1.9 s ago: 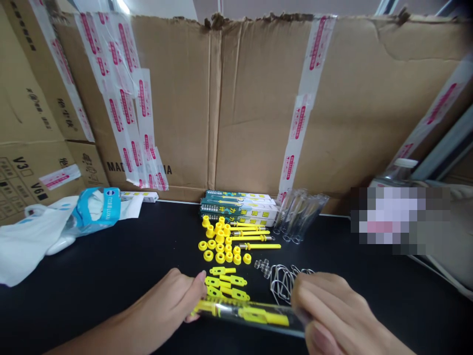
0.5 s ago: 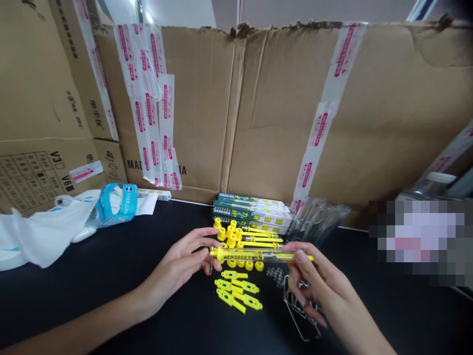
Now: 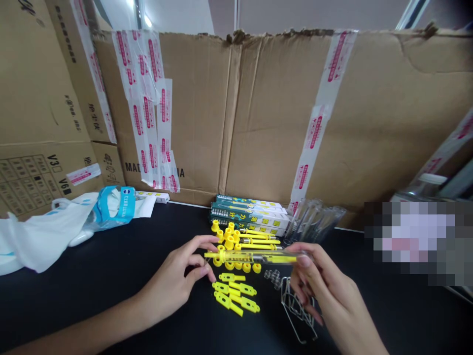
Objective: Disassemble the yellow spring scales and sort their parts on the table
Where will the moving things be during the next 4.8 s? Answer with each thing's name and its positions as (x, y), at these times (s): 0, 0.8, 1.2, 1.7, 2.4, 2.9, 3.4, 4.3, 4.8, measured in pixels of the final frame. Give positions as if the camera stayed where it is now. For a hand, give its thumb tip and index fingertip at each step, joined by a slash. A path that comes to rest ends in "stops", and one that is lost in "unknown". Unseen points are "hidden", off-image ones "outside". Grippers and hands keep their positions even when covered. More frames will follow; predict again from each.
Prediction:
clear plastic scale tube: (265, 257) (259, 277) (263, 284) (265, 279) (259, 289) (240, 309) (246, 319) (346, 232) hidden
clear plastic scale tube: (327, 230) (327, 230) (327, 230) (327, 230) (327, 230) (327, 230) (327, 230) (327, 230) (343, 242)
yellow rod with spring and cap: (233, 256) (233, 264) (224, 264) (226, 262) (225, 276) (215, 296) (220, 305) (207, 250) (208, 253)
flat yellow slotted hanger piece: (281, 259) (292, 292) (282, 295) (286, 288) (271, 305) (260, 319) (268, 330) (241, 236) (234, 246)
left hand: (210, 261)/(218, 242) (211, 263)/(212, 235) (207, 259)/(208, 238) (206, 255)/(211, 240) (222, 300)/(222, 262) (199, 270)/(199, 284) (203, 279)/(202, 290) (204, 239)/(188, 264) (206, 240)/(191, 267)
right hand: (298, 252)/(288, 249) (263, 287)/(261, 280) (260, 286)/(259, 287) (261, 278)/(264, 286) (259, 283)/(257, 295) (253, 293)/outside (250, 295)/outside (348, 233)/(353, 225) unknown

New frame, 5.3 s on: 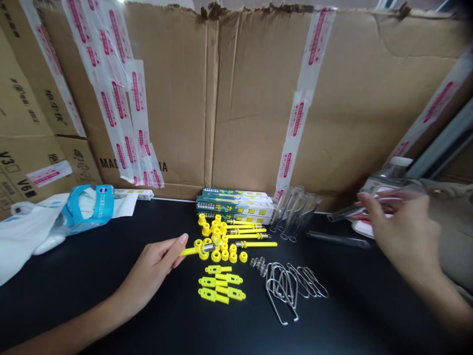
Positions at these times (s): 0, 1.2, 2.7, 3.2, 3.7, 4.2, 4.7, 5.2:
clear plastic scale tube: hidden hidden hidden (333, 224) (320, 221) (310, 218) stops
clear plastic scale tube: (338, 240) (353, 262) hidden hidden hidden (304, 216) stops
yellow rod with spring and cap: (191, 250) (194, 256) (195, 261) (195, 262) (196, 264) (196, 265) (196, 264) (195, 260)
flat yellow slotted hanger piece: (218, 243) (223, 251) (224, 257) (225, 257) (225, 261) (225, 262) (225, 261) (223, 256)
left hand: (188, 237)/(172, 266) (189, 241)/(171, 270) (191, 244)/(172, 273) (191, 245)/(173, 274) (193, 248)/(174, 274) (193, 247)/(174, 275) (193, 247)/(173, 274) (191, 244)/(171, 272)

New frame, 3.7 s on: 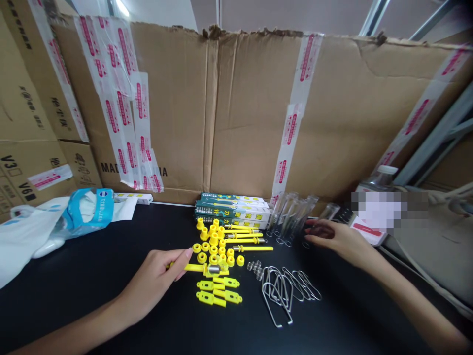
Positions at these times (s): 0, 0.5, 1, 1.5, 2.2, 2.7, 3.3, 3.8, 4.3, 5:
clear plastic scale tube: (313, 225) (303, 222) stops

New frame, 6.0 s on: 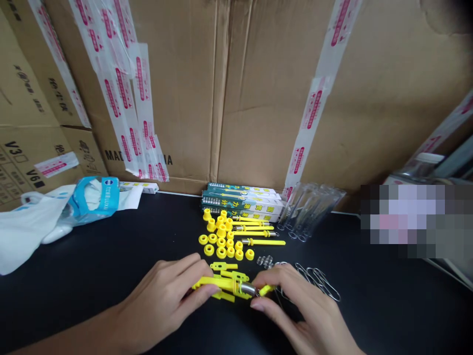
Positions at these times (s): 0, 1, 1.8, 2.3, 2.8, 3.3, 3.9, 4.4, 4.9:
yellow rod with spring and cap: (220, 283) (221, 271) (215, 266) (220, 277) (217, 275) (207, 276) (204, 274) (202, 282) (203, 277)
flat yellow slotted hanger piece: (265, 290) (256, 281) (242, 254) (256, 285) (251, 289) (236, 299) (236, 297) (237, 304) (232, 310)
left hand: (212, 282)/(210, 290) (208, 269)/(212, 275) (208, 268)/(210, 271) (209, 274)/(213, 282) (203, 278)/(227, 267) (224, 294)/(226, 288) (216, 285)/(231, 286) (222, 292)/(222, 299) (208, 278)/(233, 302)
right hand: (257, 301)/(257, 291) (264, 280)/(249, 281) (258, 285)/(250, 257) (255, 293)/(248, 285) (250, 300)/(239, 286) (238, 305)/(228, 304) (238, 295)/(231, 281) (242, 308)/(228, 298) (240, 308)/(236, 329)

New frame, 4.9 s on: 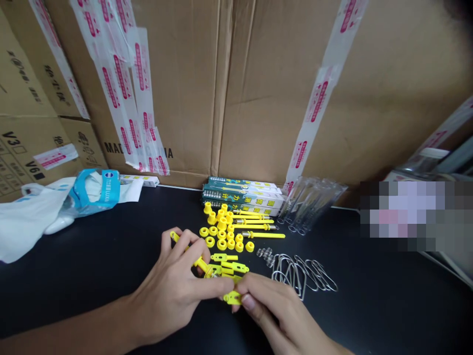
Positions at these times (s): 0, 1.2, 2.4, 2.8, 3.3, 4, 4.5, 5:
yellow rod with spring and cap: (204, 266) (168, 221) (197, 245) (203, 255) (204, 259) (203, 278) stops
flat yellow slotted hanger piece: (233, 298) (264, 321) (251, 262) (255, 284) (238, 308) (236, 291) stops
left hand: (209, 267)/(233, 291) (190, 233)/(195, 243) (207, 253)/(210, 248) (213, 277)/(211, 260) (209, 281)/(212, 266) (205, 286)/(202, 282) (203, 290)/(200, 282) (206, 288)/(200, 281)
right hand: (240, 296)/(236, 315) (273, 305)/(256, 323) (262, 267)/(256, 261) (259, 292)/(254, 273) (242, 322)/(231, 286) (246, 300)/(238, 294) (248, 295)/(241, 293) (243, 306)/(242, 287)

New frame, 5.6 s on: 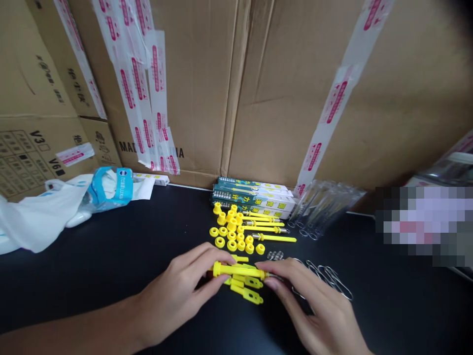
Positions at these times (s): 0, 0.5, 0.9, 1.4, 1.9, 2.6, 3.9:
yellow rod with spring and cap: (242, 270) (251, 264) (250, 266) (257, 258) (251, 270) (250, 303) (281, 328)
small metal hook: hidden (209, 267) (208, 267) (220, 257) (215, 262) (245, 328) (233, 306)
left hand: (222, 273)/(235, 266) (226, 279)/(233, 261) (229, 280)/(228, 263) (227, 276)/(234, 250) (236, 281)/(236, 259) (233, 300)/(242, 316) (234, 275)/(219, 298)
right hand: (271, 284)/(258, 271) (281, 272)/(271, 262) (277, 269)/(268, 259) (286, 262)/(279, 257) (267, 284)/(259, 273) (241, 353)/(251, 323) (245, 349)/(257, 306)

